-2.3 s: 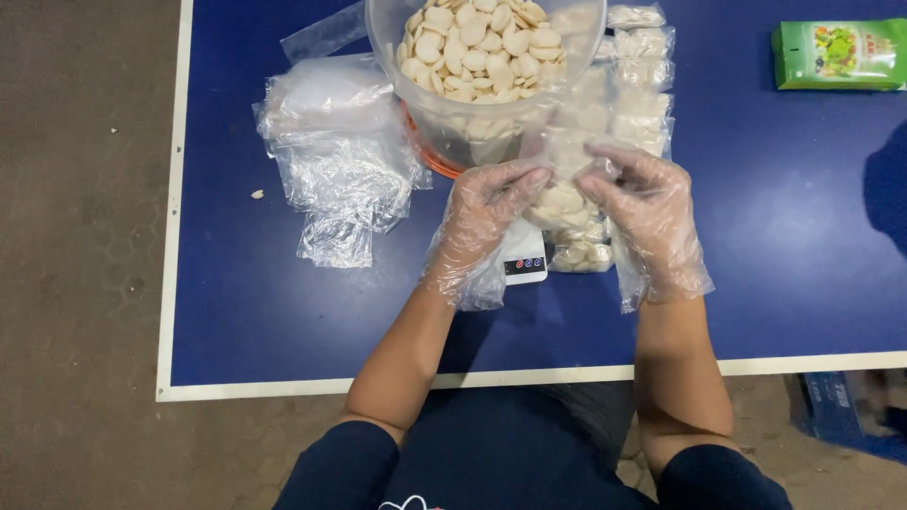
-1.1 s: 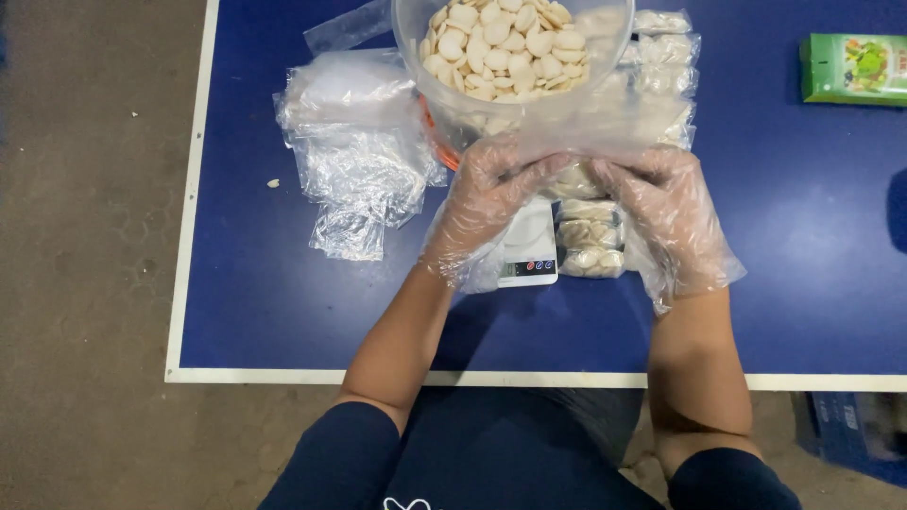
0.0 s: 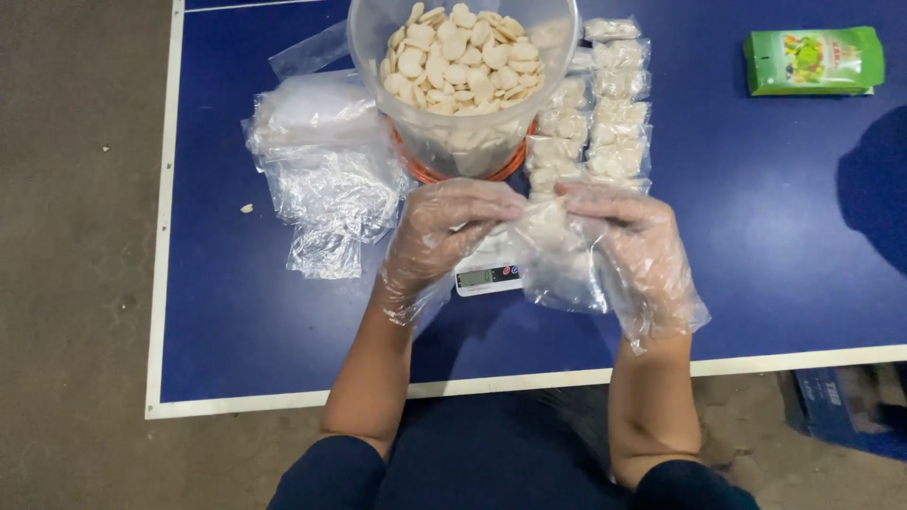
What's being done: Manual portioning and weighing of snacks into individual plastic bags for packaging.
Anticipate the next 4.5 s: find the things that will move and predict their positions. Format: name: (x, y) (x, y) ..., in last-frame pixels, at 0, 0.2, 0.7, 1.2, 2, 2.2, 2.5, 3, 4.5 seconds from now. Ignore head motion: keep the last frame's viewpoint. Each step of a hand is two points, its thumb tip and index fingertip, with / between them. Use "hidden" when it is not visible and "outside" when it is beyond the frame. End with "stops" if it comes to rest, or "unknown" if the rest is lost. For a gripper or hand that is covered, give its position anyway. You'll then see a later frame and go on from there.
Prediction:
small clear bag filled with crackers: (547, 234) (540, 243) (535, 246) (523, 225) (528, 218) (534, 219) (524, 227) (534, 214) (633, 296)
left hand: (512, 223)/(522, 216) (533, 304)/(542, 200) (554, 271)/(542, 213) (537, 249)/(523, 208) (543, 243)/(531, 189) (535, 233)/(529, 200) (532, 254)/(520, 213) (538, 223)/(513, 187) (604, 308)/(607, 281)
right hand: (563, 225)/(562, 208) (552, 247)/(556, 227) (549, 238)/(547, 219) (602, 194)/(611, 155) (520, 220)/(529, 193) (517, 216)/(526, 190) (541, 208)/(541, 200) (531, 246)/(548, 198) (650, 297)/(658, 284)

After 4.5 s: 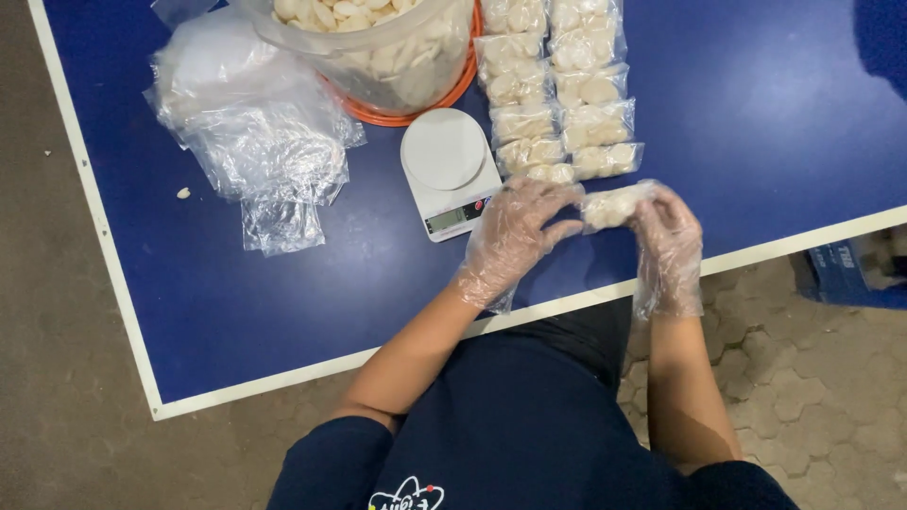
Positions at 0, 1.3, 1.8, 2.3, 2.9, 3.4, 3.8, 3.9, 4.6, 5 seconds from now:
small clear bag filled with crackers: (614, 207) (593, 189) stops
bunch of empty clear plastic bags: (269, 144) (269, 144) (270, 162) (202, 132) (174, 200) (177, 159) (185, 142) (181, 144) (151, 162) (163, 160)
left hand: (582, 227)/(580, 198) (305, 195)/(260, 187) (264, 216)/(213, 202) (160, 180)/(103, 172) (73, 140)/(4, 117) (77, 138)/(37, 120) (78, 136)/(20, 115) (67, 141)/(2, 121) (38, 185)/(0, 161) (119, 186)/(122, 155)
right hand: (634, 203)/(643, 187) (693, 180)/(678, 180) (689, 179)/(671, 179) (693, 180)/(675, 183) (695, 181)/(676, 180) (703, 181)/(685, 183) (554, 238)/(628, 159) (506, 217)/(539, 161) (266, 180)/(265, 141) (253, 142)/(133, 164)

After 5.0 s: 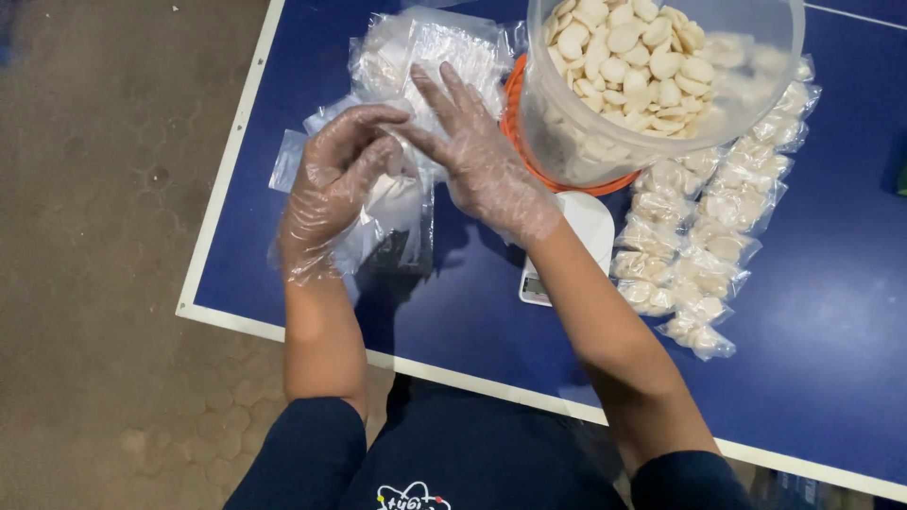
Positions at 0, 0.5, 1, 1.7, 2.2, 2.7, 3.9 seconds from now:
single clear plastic bag: hidden (355, 125) (424, 171) (537, 259) (572, 254) (587, 234) (610, 283)
left hand: (394, 140)/(406, 115) (259, 93)/(250, 63) (338, 136)/(328, 98) (529, 237)/(526, 228) (585, 238)/(572, 237) (581, 253)/(564, 239) (527, 241)/(513, 192)
right hand: (458, 143)/(404, 124) (451, 156)/(449, 161) (468, 181)/(421, 183) (552, 254)/(567, 226) (617, 216)/(625, 217) (569, 241)/(608, 212) (715, 299)/(674, 310)

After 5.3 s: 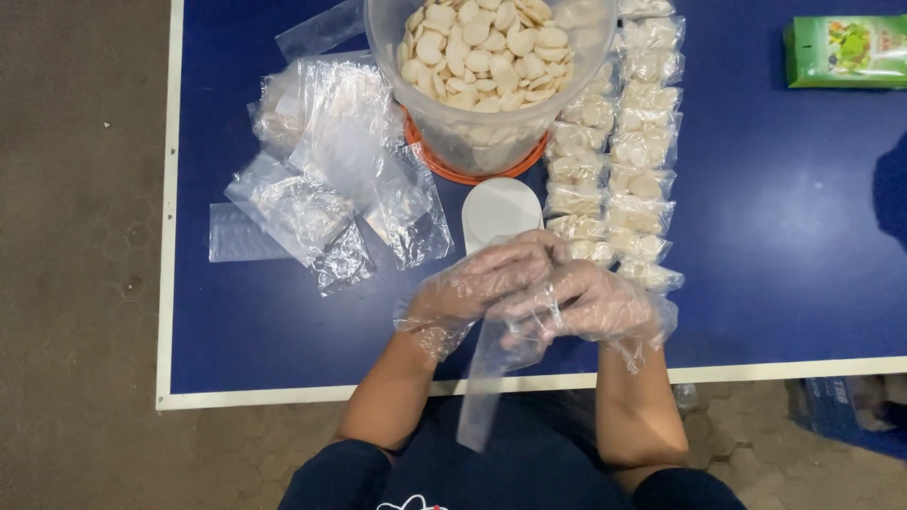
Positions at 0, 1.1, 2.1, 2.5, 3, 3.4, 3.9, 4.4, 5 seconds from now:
single clear plastic bag: (496, 347) (492, 270) (423, 165) (425, 162) (431, 166) (434, 177) (432, 179) (436, 176) (434, 170)
pinch of round white crackers: hidden hidden hidden (461, 54) (504, 12) (444, 66) (418, 189) (425, 181) (423, 173)
left hand: (520, 252)/(549, 269) (507, 317)/(514, 270) (437, 168)/(411, 137) (440, 170)/(405, 135) (448, 175)/(416, 140) (452, 182)/(422, 149) (450, 179)/(421, 149) (456, 182)/(424, 146) (450, 168)/(438, 137)
right hand: (534, 337)/(506, 309) (493, 295)/(483, 291) (466, 87)/(445, 3) (462, 75)/(450, 65) (508, 30)/outside (467, 85)/(428, 36) (433, 74)/(436, 58) (468, 112)/(458, 109) (455, 35)/(452, 35)

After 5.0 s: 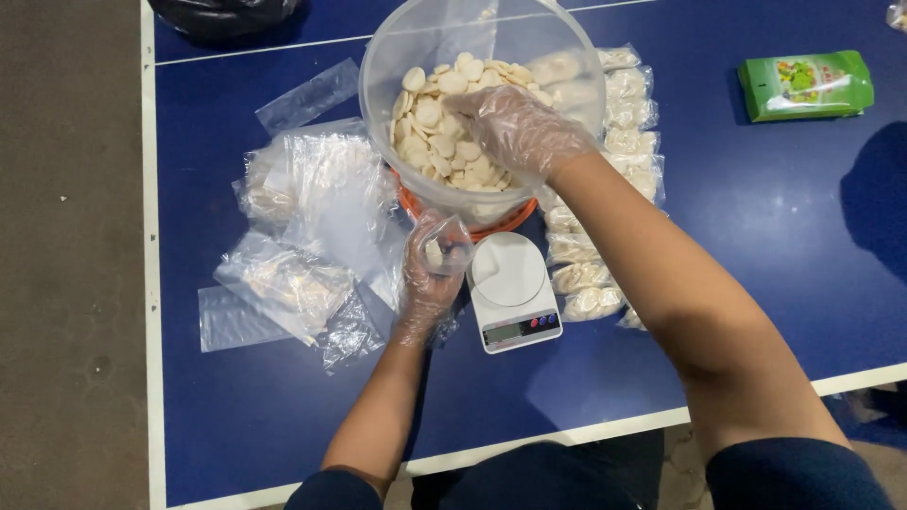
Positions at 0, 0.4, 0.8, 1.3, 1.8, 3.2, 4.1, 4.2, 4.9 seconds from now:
pinch of round white crackers: hidden (466, 119) (448, 105) (447, 243) (444, 243) (443, 245) (441, 244) (441, 245) hidden
pinch of round white crackers: hidden hidden hidden hidden hidden hidden hidden (480, 98) (457, 185)
right hand: (452, 115)/(445, 111) (465, 134)/(456, 126) (450, 110)/(449, 100) (568, 245)/(549, 215) (790, 431)/(773, 424) (478, 204)/(454, 134) (518, 93)/(479, 101) (504, 111)/(485, 104) (440, 256)/(424, 251)

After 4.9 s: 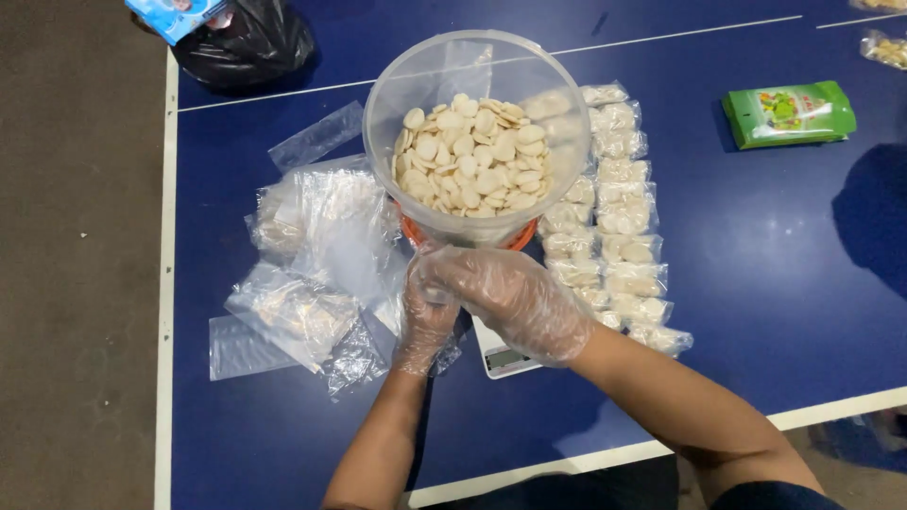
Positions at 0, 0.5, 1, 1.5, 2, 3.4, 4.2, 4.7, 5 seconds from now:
pinch of round white crackers: (457, 214) (439, 284) (434, 274) (434, 273) (433, 270) (438, 275) stops
pinch of round white crackers: hidden hidden hidden hidden hidden hidden hidden (470, 138) (448, 121)
left hand: (467, 272)/(435, 246) (472, 274)/(444, 250) (454, 279)/(442, 247) (453, 277)/(432, 246) (451, 277)/(432, 246) (456, 270)/(453, 262) (451, 267)/(445, 264) (456, 270)/(435, 248) (456, 276)/(439, 249)
right hand: (439, 279)/(424, 276) (436, 237)/(436, 238) (422, 160)/(434, 132) (482, 156)/(458, 159) (442, 95)/(453, 115) (473, 195)/(478, 179) (472, 172)/(481, 163) (466, 158)/(473, 157) (456, 139)/(459, 125)

